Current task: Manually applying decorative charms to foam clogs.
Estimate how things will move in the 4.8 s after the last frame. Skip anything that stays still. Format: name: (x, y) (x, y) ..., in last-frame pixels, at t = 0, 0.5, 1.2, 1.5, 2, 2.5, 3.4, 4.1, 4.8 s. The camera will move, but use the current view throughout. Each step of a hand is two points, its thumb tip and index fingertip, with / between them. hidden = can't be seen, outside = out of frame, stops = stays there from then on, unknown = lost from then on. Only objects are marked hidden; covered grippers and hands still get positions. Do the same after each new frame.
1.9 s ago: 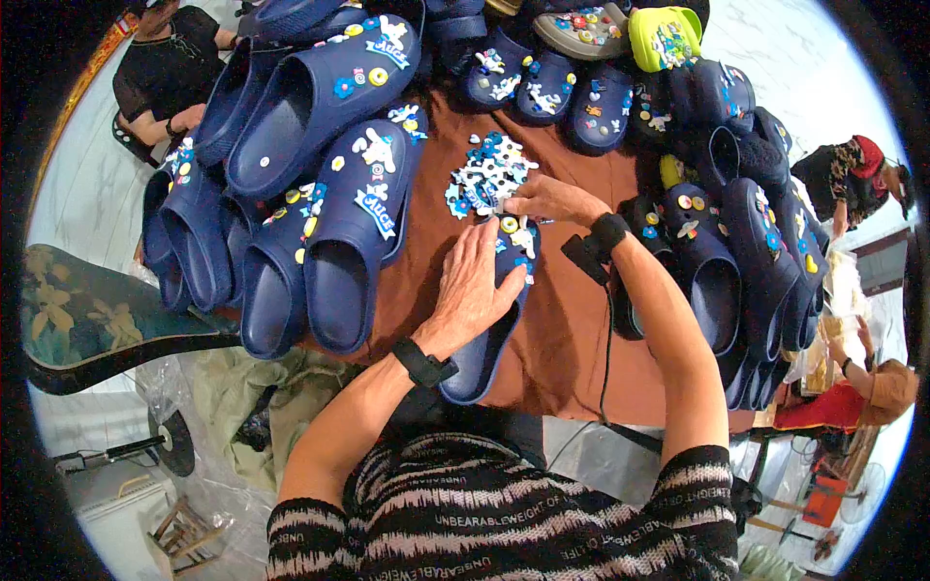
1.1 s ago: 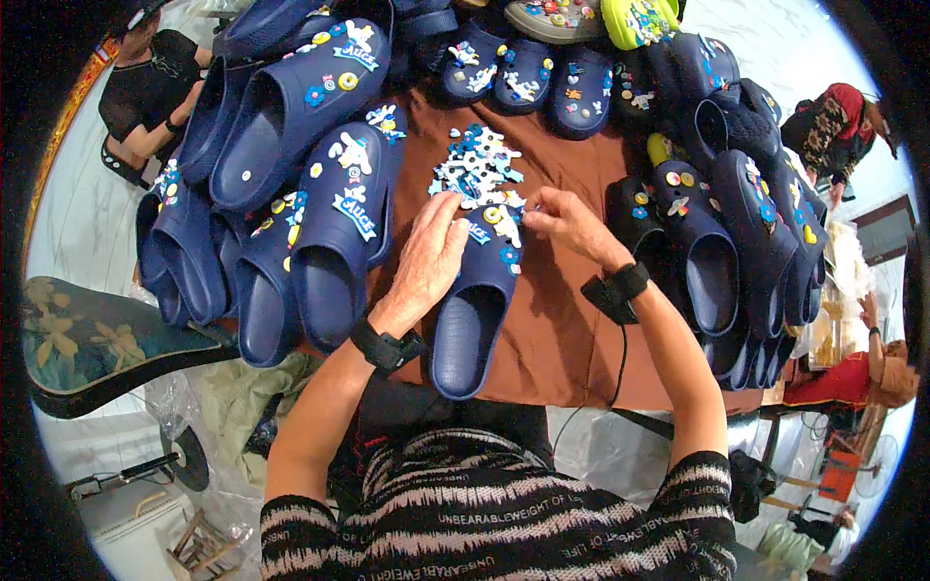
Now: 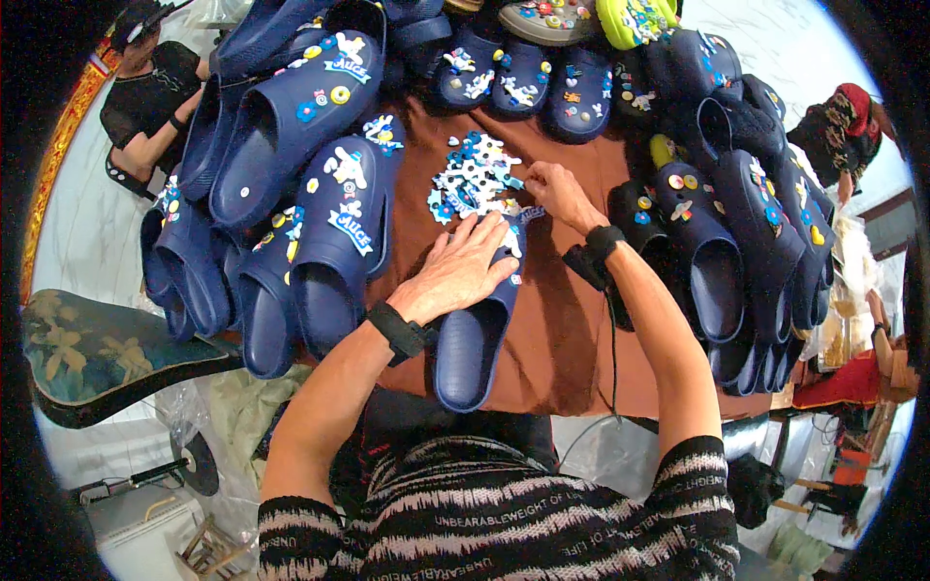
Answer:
small white charm: hidden hidden hidden (525, 244) (527, 249) (517, 253) (509, 251) (508, 255) (514, 245)
left hand: (512, 265)/(500, 222) (507, 270)/(495, 231) (463, 204)/(469, 184) (504, 238)/(512, 224) (517, 247)/(517, 238) (513, 231)/(511, 227) (506, 235)/(515, 224) (508, 242)/(513, 236) (509, 242)/(514, 230)
right hand: (528, 183)/(527, 182) (463, 142)/(449, 137) (508, 182)/(513, 184) (531, 245)/(528, 245) (532, 251)/(529, 251) (522, 253)/(518, 256) (507, 254)/(520, 263) (509, 254)/(524, 268) (516, 246)/(529, 262)

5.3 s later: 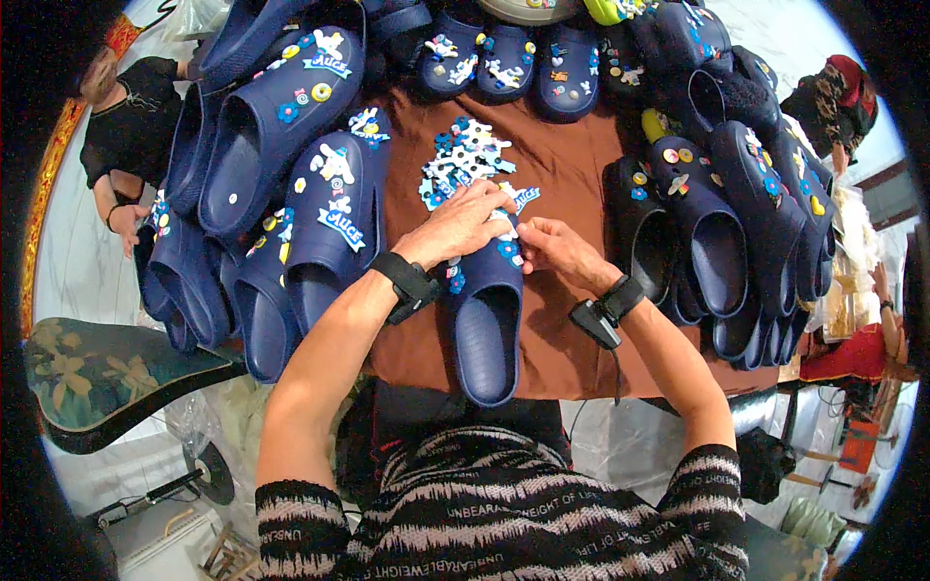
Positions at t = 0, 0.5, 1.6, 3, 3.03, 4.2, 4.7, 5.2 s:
navy clog with Alice charm: (487, 302) (482, 299) (480, 305) (160, 176) (159, 168) (179, 148) (170, 157) (185, 151)
navy clog with cartoon charms: (186, 273) (186, 273) (186, 273) (186, 273) (186, 273) (186, 273) (208, 287) (166, 254)
left hand: (505, 219)/(510, 203) (507, 225)/(503, 193) (452, 322)/(427, 272) (144, 209)/(124, 190) (144, 203)/(124, 184) (182, 169)/(147, 157) (188, 319)/(175, 313) (136, 275)/(129, 270)
right hand: (514, 231)/(522, 249) (509, 232)/(518, 250) (510, 339)/(526, 282) (480, 346)/(478, 336) (479, 347)/(477, 336) (408, 308)/(399, 292) (271, 210)/(218, 198) (244, 178)/(224, 175)

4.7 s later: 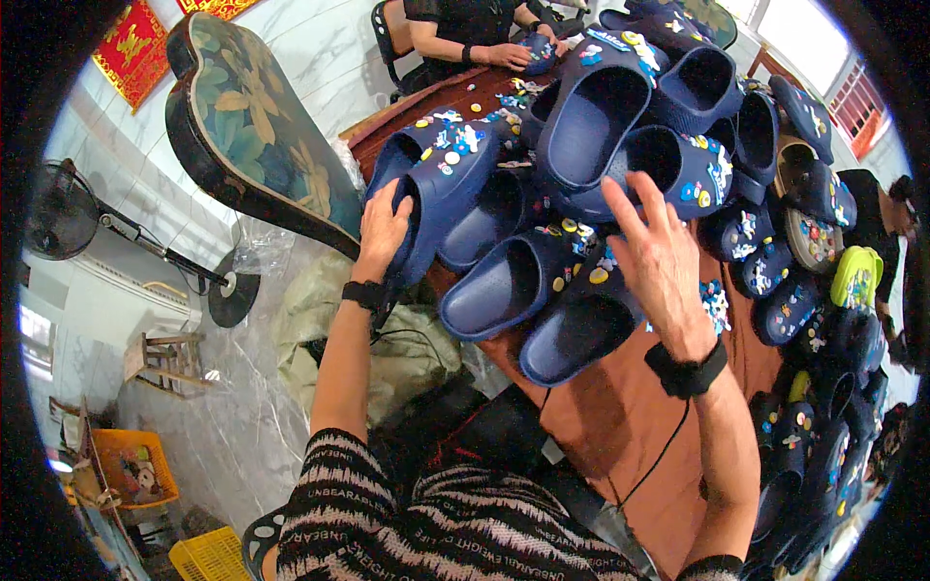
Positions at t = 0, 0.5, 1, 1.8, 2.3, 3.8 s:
navy clog with Alice charm: (599, 105) (603, 113) (598, 111) (556, 108) (473, 136) (472, 160)
navy clog with cartoon charms: (436, 192) (430, 129) (450, 143) (441, 128) (426, 119) (431, 133)
left hand: (404, 198)/(393, 178) (397, 114)/(392, 103) (418, 161)/(401, 147) (429, 120)/(417, 90) (403, 127)/(403, 115) (425, 269)/(424, 251)
right hand: (626, 239)/(612, 188) (615, 186)/(602, 163) (600, 185)/(597, 179) (566, 199)/(564, 192) (465, 192)/(465, 188) (568, 353)/(611, 330)

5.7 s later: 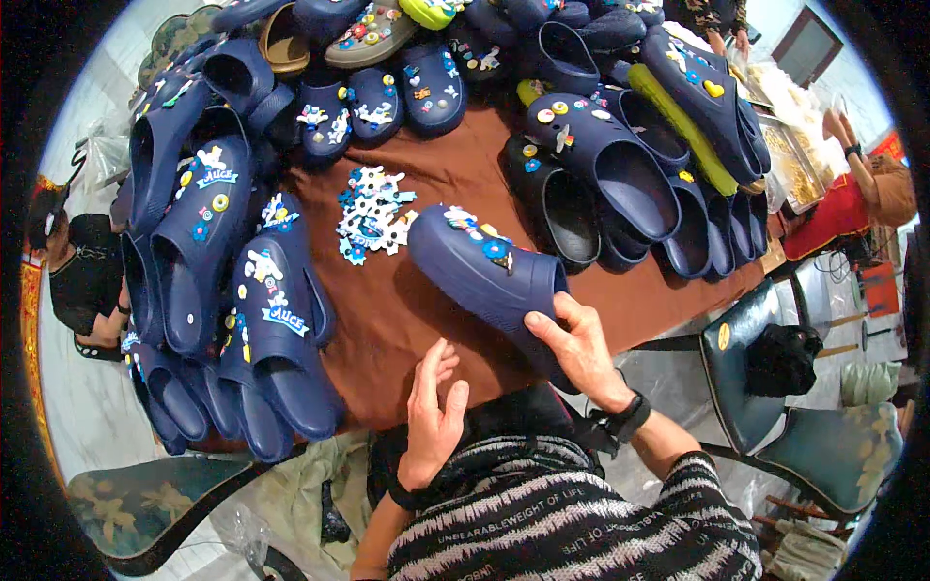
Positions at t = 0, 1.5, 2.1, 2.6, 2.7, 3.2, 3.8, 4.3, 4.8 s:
navy clog with assorted charms: (491, 283) (433, 347) (426, 347) (431, 355) (438, 350) (444, 347) (449, 360) (445, 353) (435, 339)
left hand: (461, 381)/(442, 341) (416, 363)/(386, 324) (419, 362)/(387, 318) (418, 361)/(389, 317) (428, 349)/(396, 304) (431, 348)/(391, 307) (415, 351)/(385, 309) (415, 353)/(389, 307) (409, 346)/(378, 307)
right hand: (526, 319)/(540, 328) (414, 270)/(421, 243) (405, 287)/(415, 274) (397, 262)/(389, 245) (406, 262)/(398, 246) (413, 257)/(414, 245) (403, 267)/(399, 256) (408, 269)/(414, 258) (398, 245)/(412, 236)

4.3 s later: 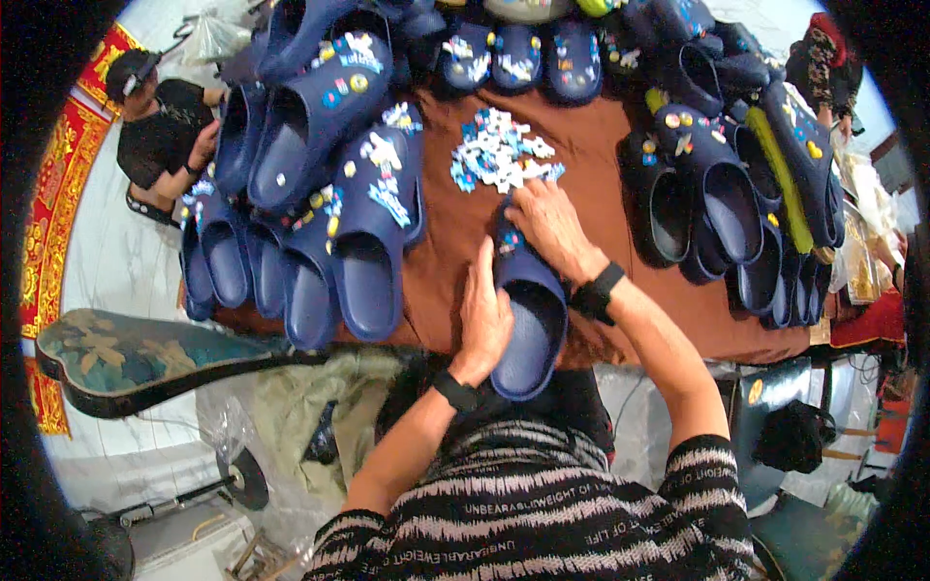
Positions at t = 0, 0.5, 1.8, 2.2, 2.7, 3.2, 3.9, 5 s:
navy clog with assorted charms: (526, 298) (524, 279) (509, 279) (514, 279) (514, 279) (514, 277) (500, 271) (512, 288)
blue flower charm: (509, 247) (509, 247) (509, 247) (490, 222) hidden hidden (462, 227) (458, 214)
round yellow charm: hidden hidden (526, 211) (534, 210) hidden hidden (538, 209) (525, 139)
left hand: (492, 292)/(484, 239) (488, 284)/(475, 236) (477, 261)/(467, 224) (487, 229)/(481, 214) (508, 209)/(486, 188) (463, 196)/(474, 191) (459, 234)/(455, 210) (476, 263)/(474, 234)
right hand: (512, 214)/(521, 205) (515, 186)/(529, 183) (547, 202)/(548, 199) (519, 213)/(540, 200) (528, 205)/(539, 198) (529, 207)/(543, 202) (528, 209)/(542, 205) (539, 148)/(535, 149)

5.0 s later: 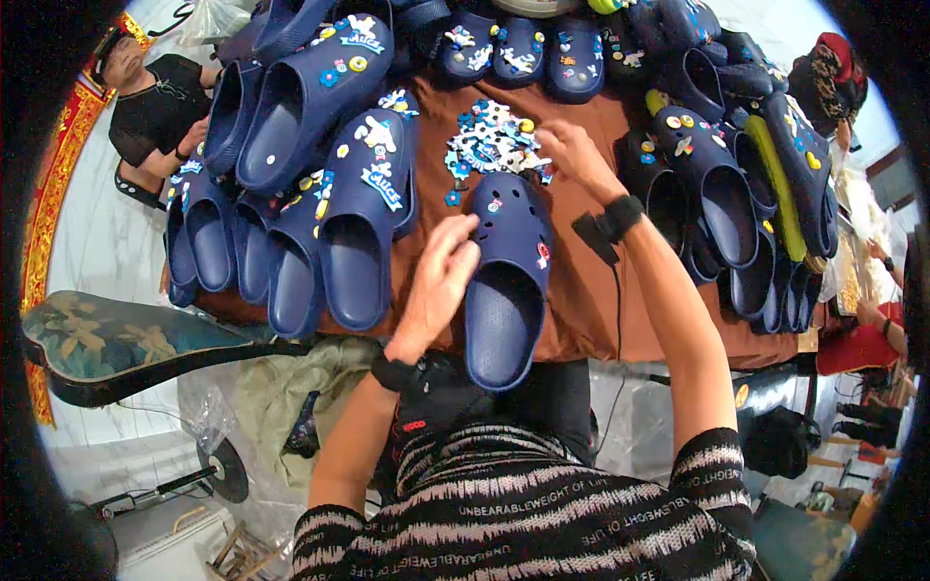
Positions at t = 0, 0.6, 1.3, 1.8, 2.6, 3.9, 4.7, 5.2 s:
small red charm: (543, 251) (557, 235) hidden hidden hidden hidden hidden hidden
white bunny charm: hidden hidden hidden hidden hidden (510, 178) (493, 198) (500, 197)
left hand: (470, 248)/(468, 218) (462, 193)/(463, 178) (504, 272)/(505, 230) (469, 278)/(490, 235) (487, 277)/(489, 232) (483, 273)/(501, 232) stops
right hand: (539, 136)/(535, 138) (537, 247)/(547, 247) (542, 240)/(546, 242) (546, 152)/(541, 158) (526, 136)/(538, 135) (523, 187)/(524, 178) (511, 215)/(507, 206) (543, 171)/(542, 169)

